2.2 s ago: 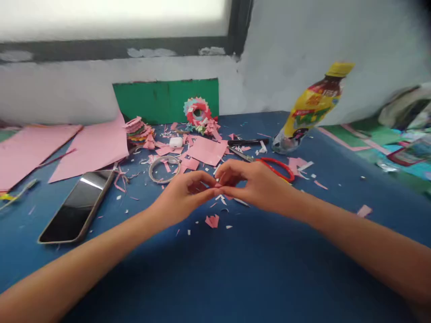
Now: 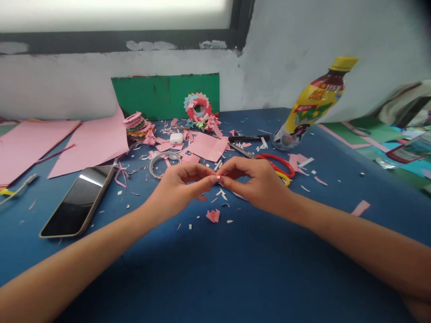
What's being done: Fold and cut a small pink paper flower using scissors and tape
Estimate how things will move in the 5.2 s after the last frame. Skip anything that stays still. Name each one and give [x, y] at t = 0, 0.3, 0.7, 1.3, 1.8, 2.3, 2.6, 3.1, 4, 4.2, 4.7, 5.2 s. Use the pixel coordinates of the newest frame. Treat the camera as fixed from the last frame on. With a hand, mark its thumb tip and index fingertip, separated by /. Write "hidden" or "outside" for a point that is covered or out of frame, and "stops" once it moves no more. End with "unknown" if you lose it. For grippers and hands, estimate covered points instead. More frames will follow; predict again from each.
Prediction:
small pink paper strip: [218, 179] [219, 178] [218, 184] [217, 172] [227, 205] [239, 232] [235, 246] [229, 237] hidden hidden hidden hidden
folded pink paper flower: [213, 215] [213, 215] [213, 215] [213, 215] [213, 217] [226, 215] [224, 235] [226, 236] [223, 239] [221, 241] [210, 230] [193, 212]
left hand: [220, 178]/[217, 182] [218, 176]/[218, 183] [211, 166]/[208, 177] [217, 175]/[220, 174] [216, 218]/[217, 218] [232, 217]/[231, 205] [225, 241]/[228, 238] [231, 247]/[230, 243] [230, 242]/[226, 245] [233, 247]/[227, 249] [217, 227]/[220, 231] [201, 209]/[199, 207]
right hand: [218, 180]/[217, 181] [221, 178]/[220, 180] [224, 179]/[218, 187] [214, 176]/[216, 181] [229, 206]/[233, 213] [242, 232]/[248, 243] [237, 248]/[242, 259] [231, 237]/[232, 247] [229, 247]/[227, 255] [227, 251]/[227, 259] [258, 173]/[255, 174] [264, 167]/[263, 163]

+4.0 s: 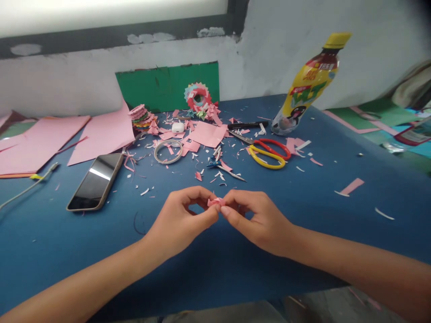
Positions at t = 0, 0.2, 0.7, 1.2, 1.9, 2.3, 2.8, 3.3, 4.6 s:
red and yellow handled scissors: [257, 148] [257, 148] [257, 148] [258, 149] [261, 152] [255, 162] [256, 170] [252, 171] [253, 173]
folded pink paper flower: [216, 204] [214, 205] [204, 195] [188, 180] [183, 178] [180, 178] [177, 174] stops
left hand: [222, 206]/[219, 210] [224, 209]/[220, 212] [211, 194]/[214, 197] [196, 178]/[195, 177] [194, 178]/[191, 178] [192, 178]/[186, 178] [190, 177]/[181, 179] [192, 177]/[183, 180] [188, 172]/[183, 175]
right hand: [221, 209]/[220, 218] [219, 213]/[220, 221] [253, 155]/[251, 157] [261, 151]/[260, 148] [249, 165]/[257, 153] [248, 168]/[264, 168] [243, 181]/[266, 171] [240, 183]/[268, 175] [242, 186]/[269, 171]

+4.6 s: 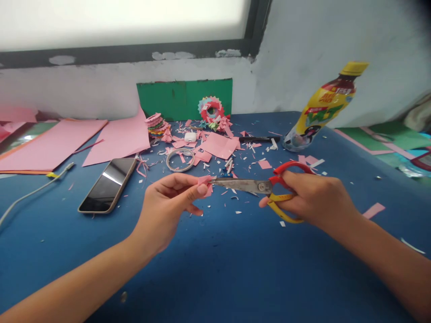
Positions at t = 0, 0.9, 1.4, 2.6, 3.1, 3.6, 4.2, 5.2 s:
red and yellow handled scissors: [269, 188] [267, 190] [264, 193] [273, 186] [288, 192] [281, 195] [279, 198] [276, 201]
folded pink paper flower: [205, 186] [204, 186] [204, 186] [211, 197] [212, 201] [214, 207] [215, 211] [213, 210]
left hand: [209, 184]/[203, 186] [209, 186]/[205, 175] [207, 187]/[205, 174] [212, 194]/[212, 186] [213, 194]/[215, 195] [216, 201]/[217, 198] [220, 206]/[218, 202] [219, 205]/[218, 200]
right hand: [259, 202]/[285, 187] [255, 199]/[278, 183] [255, 200]/[275, 194] [255, 197]/[280, 198] [269, 197]/[294, 178] [266, 200]/[288, 180] [264, 203]/[288, 185] [263, 210]/[286, 189]

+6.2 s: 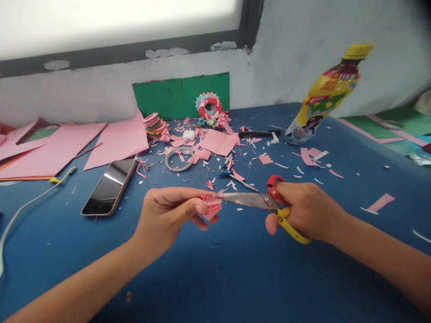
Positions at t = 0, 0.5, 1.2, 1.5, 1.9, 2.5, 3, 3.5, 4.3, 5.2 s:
red and yellow handled scissors: [273, 203] [267, 188] [257, 180] [258, 178] [262, 178] stops
folded pink paper flower: [211, 206] [210, 198] [212, 197] [215, 205] [227, 226] [237, 230] [237, 232] [238, 232] [233, 232] [231, 225]
left hand: [211, 201]/[213, 197] [212, 193]/[213, 187] [213, 194]/[216, 187] [214, 203]/[219, 191] [225, 232]/[236, 220] [230, 225]/[237, 225] [232, 226]/[238, 228] [232, 229]/[232, 229] [242, 225]/[238, 232] [236, 223]/[236, 228]
right hand: [254, 215]/[286, 208] [254, 197]/[281, 197] [261, 185]/[262, 175] [263, 182]/[264, 172] [230, 244]/[229, 245] [238, 233]/[242, 246] [237, 241]/[243, 251] [237, 239]/[242, 253] [240, 234]/[238, 244] [243, 245]/[234, 229]

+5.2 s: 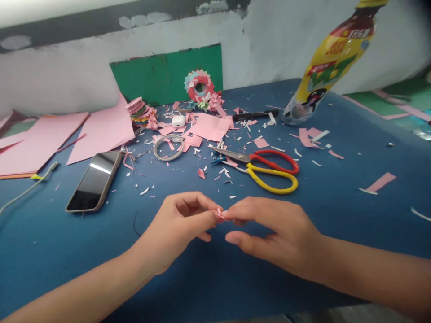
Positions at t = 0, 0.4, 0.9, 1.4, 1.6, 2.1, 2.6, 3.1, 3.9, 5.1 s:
folded pink paper flower: [220, 215] [224, 214] [230, 230] [234, 232] [236, 234] [233, 223] [229, 214] [234, 220] [210, 192] [210, 192]
left hand: [224, 214]/[223, 219] [224, 213]/[224, 217] [222, 226]/[230, 232] [228, 236]/[237, 225] [232, 250]/[242, 227] [222, 230]/[233, 232] [229, 225]/[227, 221] [227, 234]/[232, 227] [193, 180]/[196, 167] [186, 177]/[187, 160]
right hand: [230, 237]/[221, 221] [234, 220]/[223, 224] [228, 230]/[226, 232] [243, 237]/[243, 244] [245, 232]/[246, 242] [238, 239]/[238, 217] [236, 219]/[223, 211] [235, 219]/[233, 223] [265, 148]/[261, 149] [257, 172]/[251, 154]

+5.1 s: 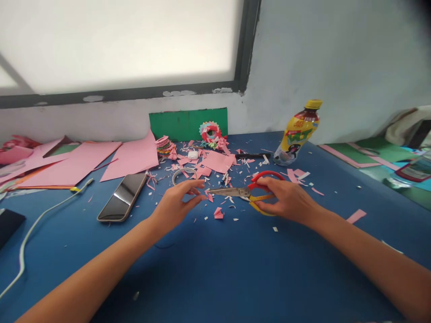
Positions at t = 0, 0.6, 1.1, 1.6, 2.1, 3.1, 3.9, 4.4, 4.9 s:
red and yellow handled scissors: [249, 193] [247, 197] [248, 196] [250, 195] [263, 206] [263, 191] [274, 173] [273, 175] [270, 175]
left hand: [204, 196]/[205, 184] [205, 198]/[208, 201] [194, 184]/[197, 186] [196, 182]/[191, 187] [198, 183]/[192, 190] [199, 186]/[198, 185] [198, 172]/[195, 171] [217, 178]/[216, 176] [191, 189]/[188, 191]
right hand: [257, 199]/[252, 185] [254, 202]/[252, 188] [254, 203]/[253, 186] [256, 201]/[255, 185] [271, 209]/[259, 218] [271, 194]/[261, 205] [265, 174]/[257, 184] [267, 176]/[256, 185] [262, 177]/[255, 185]

